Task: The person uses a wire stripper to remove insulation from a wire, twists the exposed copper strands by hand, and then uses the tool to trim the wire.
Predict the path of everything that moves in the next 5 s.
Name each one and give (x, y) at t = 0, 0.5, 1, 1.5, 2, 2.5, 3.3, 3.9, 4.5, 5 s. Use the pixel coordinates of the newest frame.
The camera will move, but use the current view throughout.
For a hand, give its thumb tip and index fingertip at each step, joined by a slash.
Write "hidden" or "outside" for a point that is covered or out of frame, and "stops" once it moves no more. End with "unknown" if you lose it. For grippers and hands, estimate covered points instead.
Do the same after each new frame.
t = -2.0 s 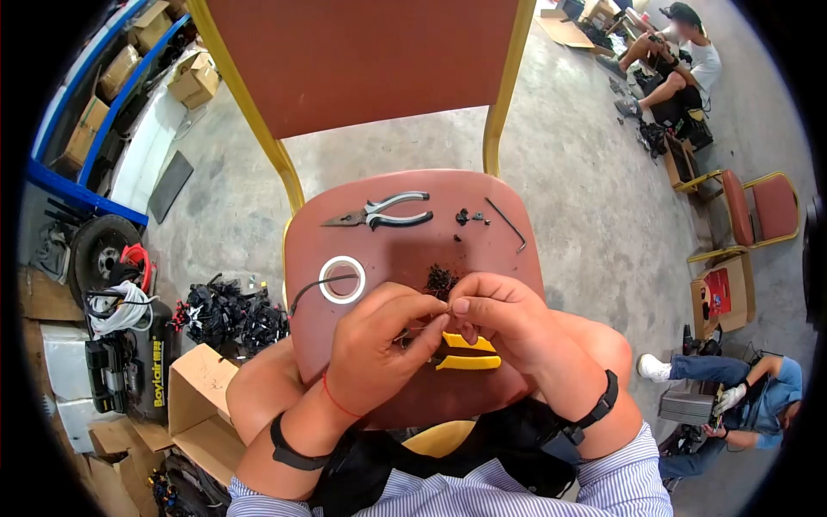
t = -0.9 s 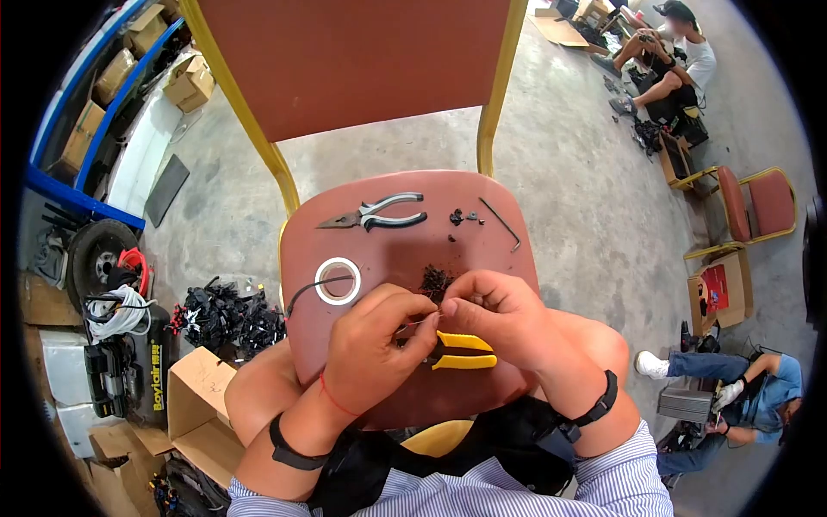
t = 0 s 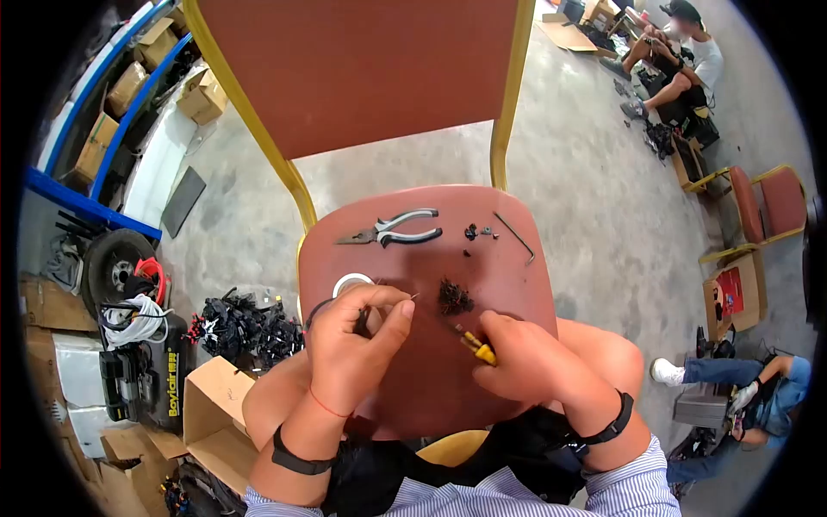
yellow-handled wire stripper: (477, 346) (464, 322) (460, 330) (463, 332) (461, 330) (459, 330) (456, 329) (460, 328) (451, 319) (451, 327)
short black cable with connector: (368, 317) (396, 328) (402, 331) (398, 328) (401, 329) (395, 332) stops
left hand: (406, 309)/(401, 302) (435, 325)/(430, 315) (439, 327)/(432, 322) (434, 322)/(428, 315) (433, 319)/(431, 314) (428, 319)/(432, 316) (422, 317)/(426, 323) (429, 316)/(432, 313) (428, 313)/(429, 309) (425, 320)/(417, 313)
right hand: (477, 366)/(480, 337) (470, 366)/(446, 342) (465, 372)/(449, 330) (464, 364)/(451, 313) (468, 353)/(454, 308) (467, 352)/(455, 317) (461, 348)/(457, 326) (459, 346)/(442, 312) (462, 342)/(457, 309) (460, 349)/(460, 332)

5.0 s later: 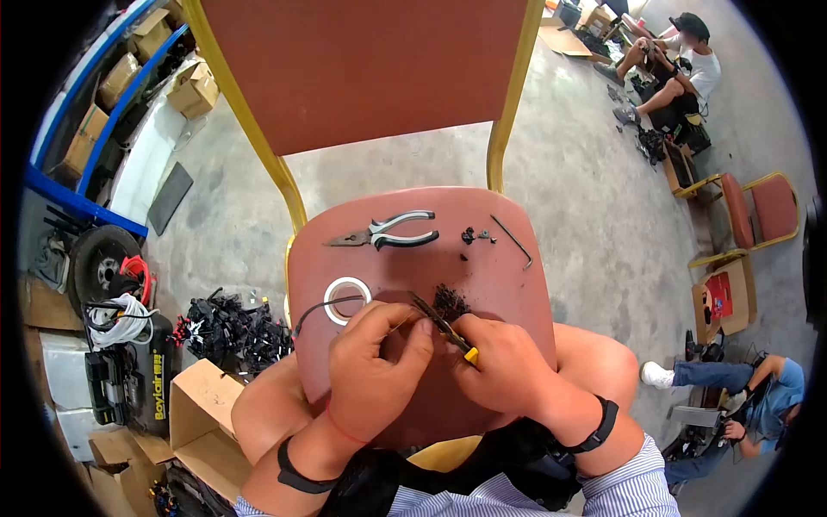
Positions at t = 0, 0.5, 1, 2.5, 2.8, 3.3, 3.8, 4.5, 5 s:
yellow-handled wire stripper: (454, 336) (453, 340) (459, 343) (453, 337) (450, 339) (451, 348) (453, 349) (457, 352) (465, 353)
short black cable with connector: (392, 337) (394, 338) (402, 350) (397, 341) (390, 342) (388, 334) (398, 333) stops
left hand: (426, 328)/(417, 321) (428, 333)/(421, 322) (439, 338)/(434, 326) (433, 330)/(427, 325) (434, 331)/(426, 327) (436, 330)/(435, 305) (441, 337)/(438, 318) (451, 339)/(445, 329) (450, 335)/(447, 319)
right hand: (459, 357)/(459, 339) (451, 360)/(454, 344) (454, 363)/(442, 334) (471, 353)/(460, 321) (462, 358)/(466, 330) (447, 382)/(458, 368) (457, 391)/(457, 364) (472, 387)/(453, 364) (469, 388)/(456, 374)

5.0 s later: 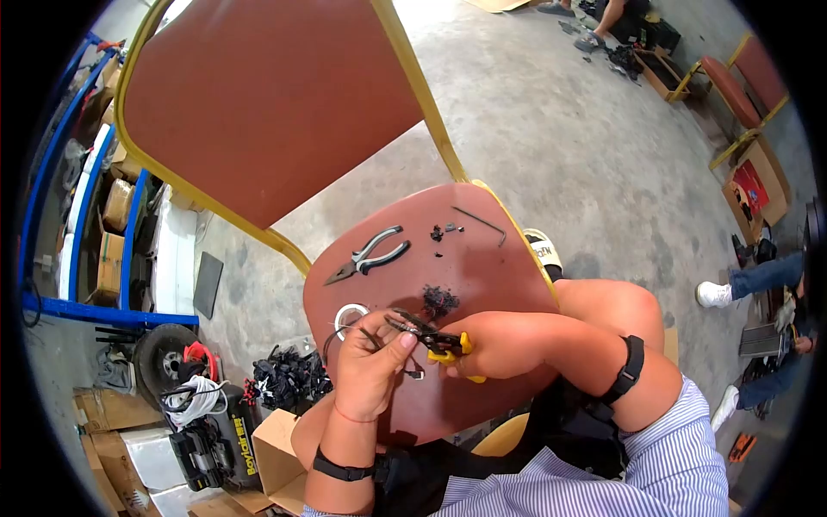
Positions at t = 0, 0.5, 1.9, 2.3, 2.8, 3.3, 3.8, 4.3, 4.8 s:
yellow-handled wire stripper: (442, 343) (448, 323) (483, 258) (480, 261) (479, 264) (468, 282) (455, 305) stops
short black cable with connector: (373, 341) (368, 332) (409, 309) (412, 308) (409, 309) (383, 328) (374, 329) (380, 334) (382, 338)
left hand: (413, 331)/(409, 319) (399, 321)/(394, 309) (430, 301)/(422, 288) (435, 305)/(426, 287) (431, 302)/(423, 284) (398, 313)/(403, 295) (391, 318)/(393, 292) (399, 320)/(401, 295) (402, 322)/(402, 298)
right hand: (450, 374)/(442, 363) (447, 361)/(437, 351) (466, 291)/(461, 282) (464, 294)/(459, 282) (464, 295)/(460, 281) (471, 308)/(463, 290) (460, 328)/(450, 304) (458, 332)/(451, 308) (458, 333)/(455, 312)

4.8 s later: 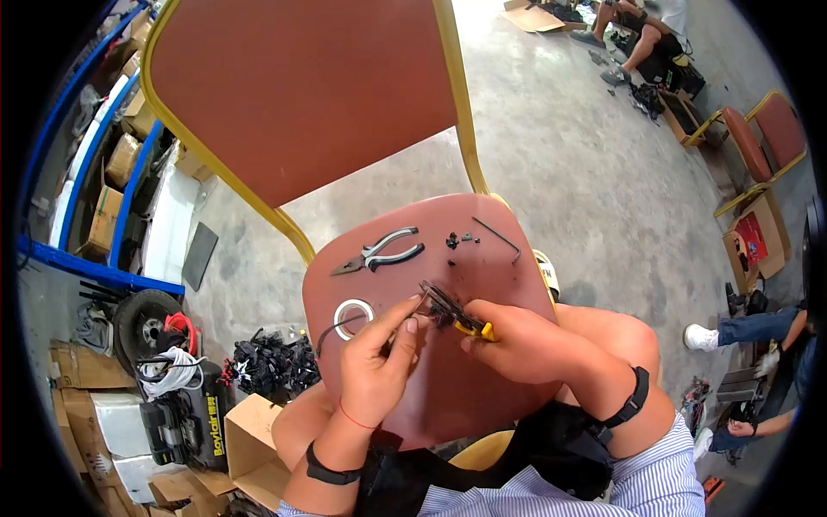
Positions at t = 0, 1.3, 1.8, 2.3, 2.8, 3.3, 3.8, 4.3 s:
yellow-handled wire stripper: (463, 321) (483, 289) (476, 306) (481, 330) (463, 356) stops
short black cable with connector: (390, 340) (382, 340) (382, 347) (369, 336) (371, 324) (380, 323) (372, 329) (371, 328)
left hand: (414, 326)/(417, 301) (401, 329)/(403, 302) (407, 330)/(405, 306) (391, 326)/(389, 305) (385, 320)/(381, 301) (397, 315)/(394, 299) (395, 325)/(390, 307) (396, 322)/(391, 307)
right hand: (468, 344)/(465, 323) (471, 306)/(481, 299) (472, 331)/(470, 310) (482, 349)/(492, 329) (476, 458)/(476, 465) (520, 425)/(516, 431) (520, 450)/(516, 442) (519, 477)/(515, 467)

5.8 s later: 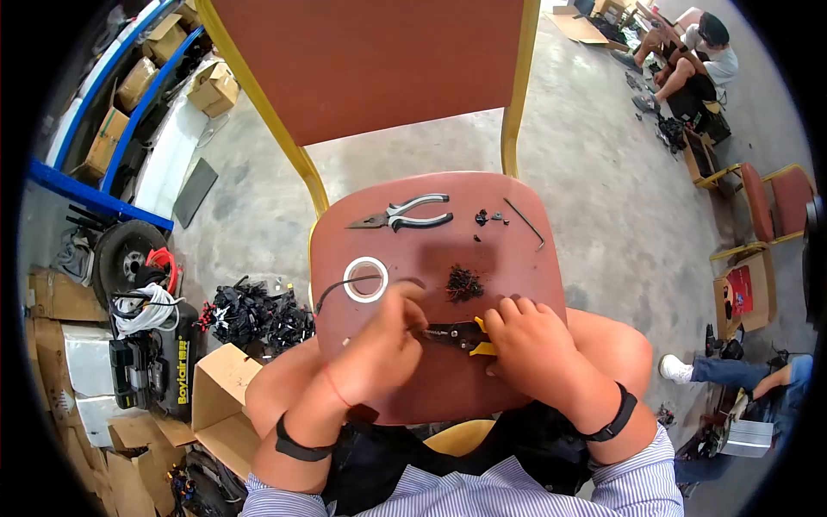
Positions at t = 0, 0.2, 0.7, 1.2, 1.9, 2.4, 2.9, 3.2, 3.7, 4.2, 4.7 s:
yellow-handled wire stripper: (473, 336) (471, 359) (475, 374) stops
short black cable with connector: (411, 328) (446, 319) (458, 333) (434, 342) stops
short black cable with connector: (336, 284) (336, 284) (336, 284) (345, 281) (351, 282) (355, 283) (424, 337) (419, 324) (426, 321) stops
left hand: (408, 336)/(419, 298) (438, 332)/(453, 311) (457, 340)/(466, 314) (344, 254)/(341, 244) (368, 287)/(370, 270) (369, 286)/(365, 276) (452, 339)/(451, 329) (435, 329)/(431, 319) (440, 322)/(436, 311) stops
right hand: (495, 364)/(499, 326) (491, 374)/(504, 345) (514, 406)/(517, 388) (713, 461)/(686, 499) (724, 461)/(704, 502) (707, 476)/(684, 466) (484, 331)/(471, 314) (463, 314)/(452, 306) (462, 329)/(459, 296) (456, 343)/(454, 300) (459, 345)/(453, 305)

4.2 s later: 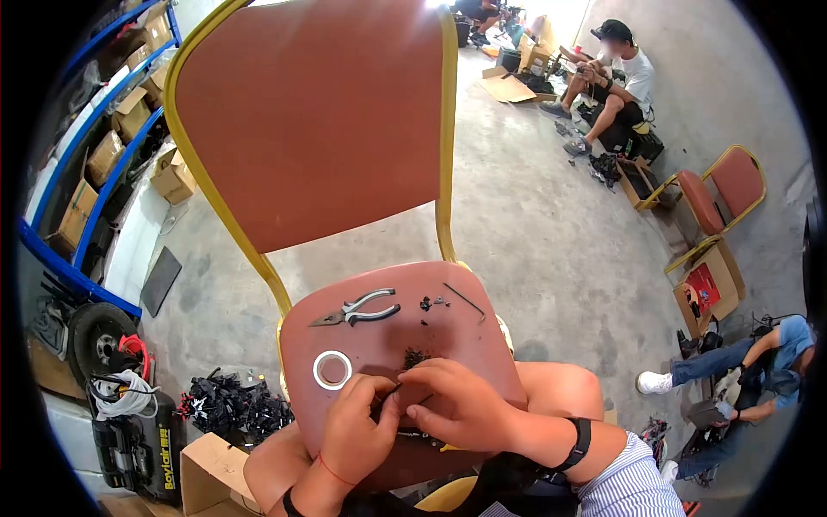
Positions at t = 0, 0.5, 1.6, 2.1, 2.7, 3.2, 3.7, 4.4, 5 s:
yellow-handled wire stripper: (437, 442) (437, 442) (437, 442) (437, 442) (443, 437) (438, 430) (465, 379) (444, 380) (441, 386)
short black cable with connector: (386, 394) (389, 399) hidden (333, 380) (343, 388) (349, 388) (350, 385) (402, 400) (401, 411)

